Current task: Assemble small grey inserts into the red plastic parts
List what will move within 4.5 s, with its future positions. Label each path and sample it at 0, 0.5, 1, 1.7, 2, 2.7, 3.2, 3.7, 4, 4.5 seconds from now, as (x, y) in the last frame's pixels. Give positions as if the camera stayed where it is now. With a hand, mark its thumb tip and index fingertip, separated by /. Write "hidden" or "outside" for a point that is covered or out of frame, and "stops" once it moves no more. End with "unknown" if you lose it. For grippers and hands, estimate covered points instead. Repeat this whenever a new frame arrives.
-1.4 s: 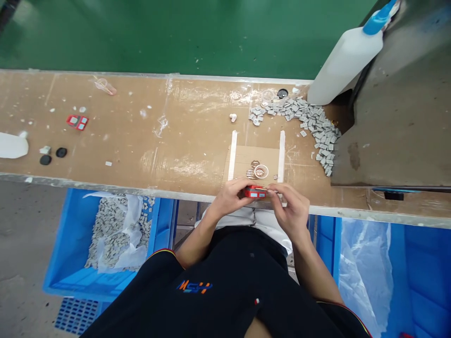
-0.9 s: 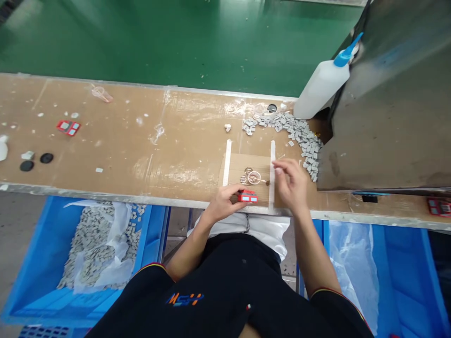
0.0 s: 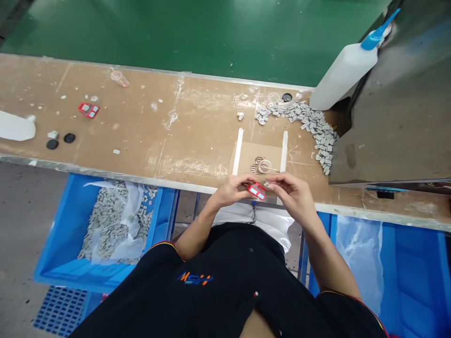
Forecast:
red plastic part: (256, 191) (255, 193) (257, 193) (257, 197) (267, 198) (268, 215) (262, 234) (262, 241) (263, 243) (375, 252)
small grey insert: (266, 185) (258, 190) (259, 189) (260, 194) hidden hidden hidden hidden hidden hidden
left hand: (255, 193)/(260, 184) (257, 195)/(259, 189) (256, 194)/(257, 188) (256, 196)/(260, 193) (263, 203)/(265, 198) (267, 226)/(272, 210) (263, 240)/(271, 236) (270, 259)/(272, 240) (269, 253)/(270, 241) (298, 249)/(308, 233)
right hand: (266, 186)/(265, 185) (262, 190)/(259, 195) (259, 200)/(261, 184) (263, 199)/(263, 190) (266, 202)/(267, 190) (272, 224)/(275, 212) (268, 238)/(269, 244) (271, 245)/(270, 253) (271, 247)/(269, 254) (385, 255)/(370, 258)

